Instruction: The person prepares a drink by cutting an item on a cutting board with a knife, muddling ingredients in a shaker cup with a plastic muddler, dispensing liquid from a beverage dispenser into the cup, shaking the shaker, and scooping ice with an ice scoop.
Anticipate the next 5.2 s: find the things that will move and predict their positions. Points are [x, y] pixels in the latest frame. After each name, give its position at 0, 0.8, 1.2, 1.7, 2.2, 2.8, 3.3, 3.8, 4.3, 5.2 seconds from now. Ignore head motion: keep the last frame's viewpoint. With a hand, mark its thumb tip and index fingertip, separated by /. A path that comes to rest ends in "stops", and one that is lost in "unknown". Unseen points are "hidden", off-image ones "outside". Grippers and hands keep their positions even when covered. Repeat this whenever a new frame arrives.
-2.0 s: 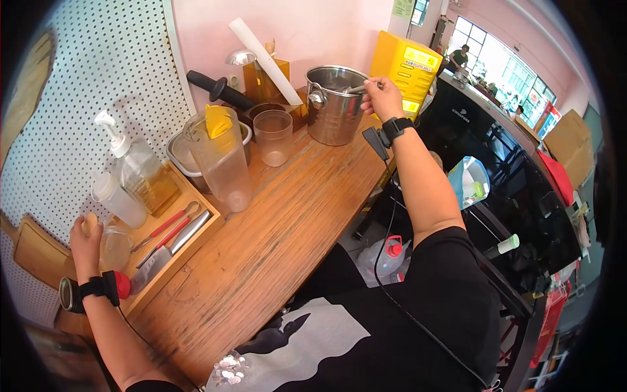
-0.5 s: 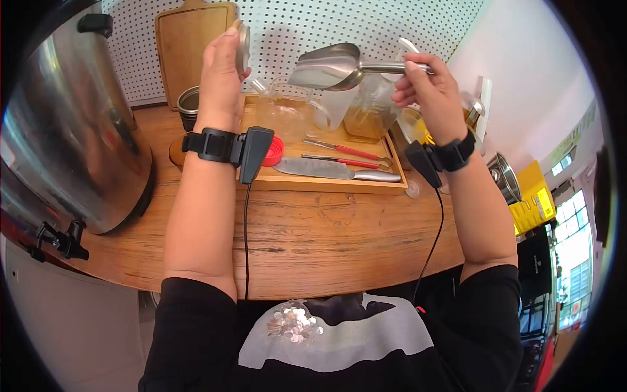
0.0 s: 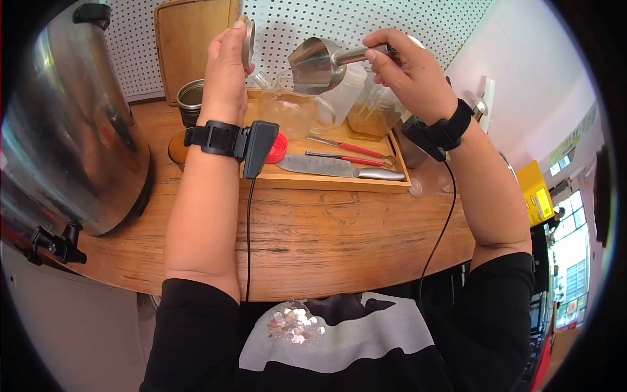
metal ice scoop: [325, 65] [540, 174] [517, 184] hidden hidden hidden hidden hidden hidden hidden
round wooden teapot lid: [248, 43] [311, 69] [309, 77] [309, 80] [300, 78] [300, 78] [308, 80] [296, 65] [248, 21] [204, 10]
clear glass teapot: [287, 114] [287, 114] [287, 114] [287, 114] [287, 114] [287, 114] [287, 114] [316, 101] [267, 65] [248, 29]
left hand: [234, 26]/[241, 28] [315, 79]/[300, 59] [314, 84]/[295, 66] [316, 85]/[294, 66] [293, 115]/[286, 89] [273, 140]/[267, 113] [313, 93]/[304, 69] [315, 95]/[298, 74] [298, 48]/[264, 15] [202, 16]/[186, 13]
right hand: [371, 55]/[368, 48] [559, 207]/[554, 204] [537, 195]/[534, 193] [519, 184]/[518, 183] [505, 224]/[507, 215] [539, 334]/[546, 335] [327, 125]/[334, 102] [326, 99]/[326, 105] [311, 22]/[314, 28] outside

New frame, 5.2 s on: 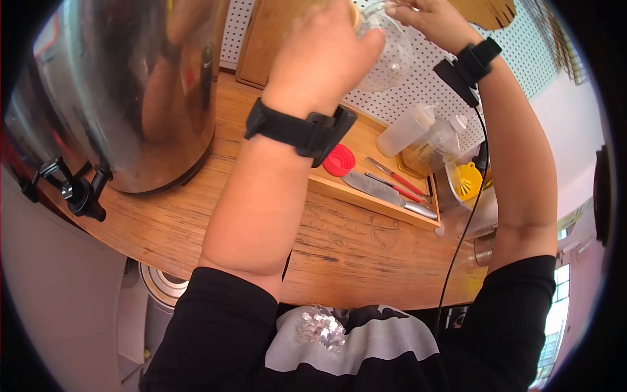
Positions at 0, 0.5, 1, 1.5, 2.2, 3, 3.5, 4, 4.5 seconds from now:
round wooden teapot lid: [353, 16] [402, 62] [385, 97] [381, 102] [374, 104] stops
clear glass teapot: [382, 54] [403, 104] [375, 131] [376, 140] [366, 132] stops
wooden cutting board with handle: [266, 41] [266, 41] [266, 41] [266, 41] [266, 41] [288, 34] [291, 34] [422, 38] [458, 185]
left hand: [375, 29]/[347, 12] [410, 89]/[405, 69] [383, 114]/[391, 106] [379, 126]/[390, 112] [388, 105]/[392, 84] outside outside outside unknown
right hand: [390, 7]/[393, 5] [425, 92]/[427, 103] [387, 130]/[387, 139] [420, 185]/[425, 163] [477, 251]/[473, 252] [465, 243]/[460, 246] [465, 242]/[460, 246] [463, 242]/[458, 245] [433, 274]/[457, 242]

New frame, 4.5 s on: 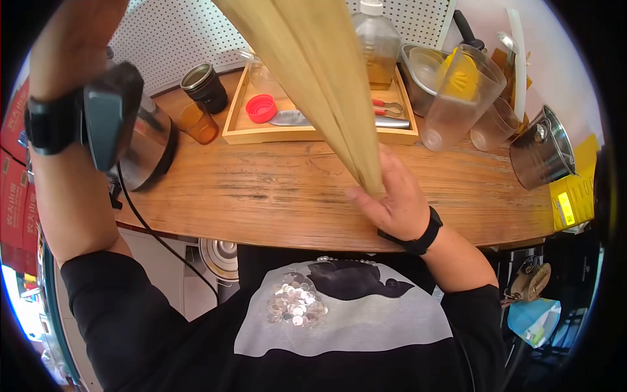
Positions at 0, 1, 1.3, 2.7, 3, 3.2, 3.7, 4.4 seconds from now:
wooden cutting board with handle: [313, 69] [291, 121] [320, 177] [315, 220] [320, 213] [319, 210] [318, 199] [318, 199]
red plastic cap: [261, 109] [261, 109] [261, 109] [261, 109] [261, 109] [261, 109] [264, 108] [304, 222]
steel kitchen knife: [299, 119] [299, 119] [299, 119] [299, 119] [299, 119] [299, 119] [328, 120] [326, 108]
right hand: [352, 195]/[363, 140] [381, 236]/[389, 191] [423, 161]/[414, 144] [403, 255]/[384, 244] [400, 257]/[385, 226] [401, 226]/[395, 195] [366, 123]/[366, 116] [360, 106]/[358, 106]

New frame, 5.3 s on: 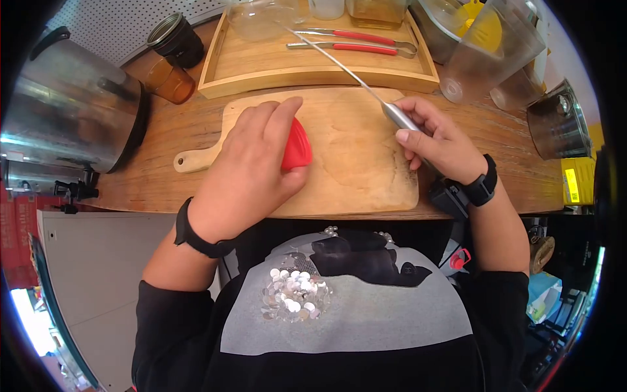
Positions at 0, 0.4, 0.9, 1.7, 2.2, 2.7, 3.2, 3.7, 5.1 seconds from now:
steel kitchen knife: [361, 82] [358, 156] [348, 162] [346, 155] [342, 154] [337, 149] [338, 146] [331, 149] [327, 148]
left hand: [294, 162]/[296, 106] [313, 169]/[289, 115] [317, 169]/[280, 125] [312, 164]/[276, 124] [318, 163]/[275, 123] [318, 164]/[275, 122] [314, 163]/[273, 122] [317, 163]/[274, 123] [308, 164]/[272, 127]
right hand: [397, 137]/[388, 118] [402, 200]/[389, 175] [393, 207]/[384, 182] [392, 200]/[383, 174] [387, 198]/[378, 173] [382, 193]/[374, 170] [380, 190]/[374, 168] [375, 192]/[376, 176] [375, 202]/[363, 160]

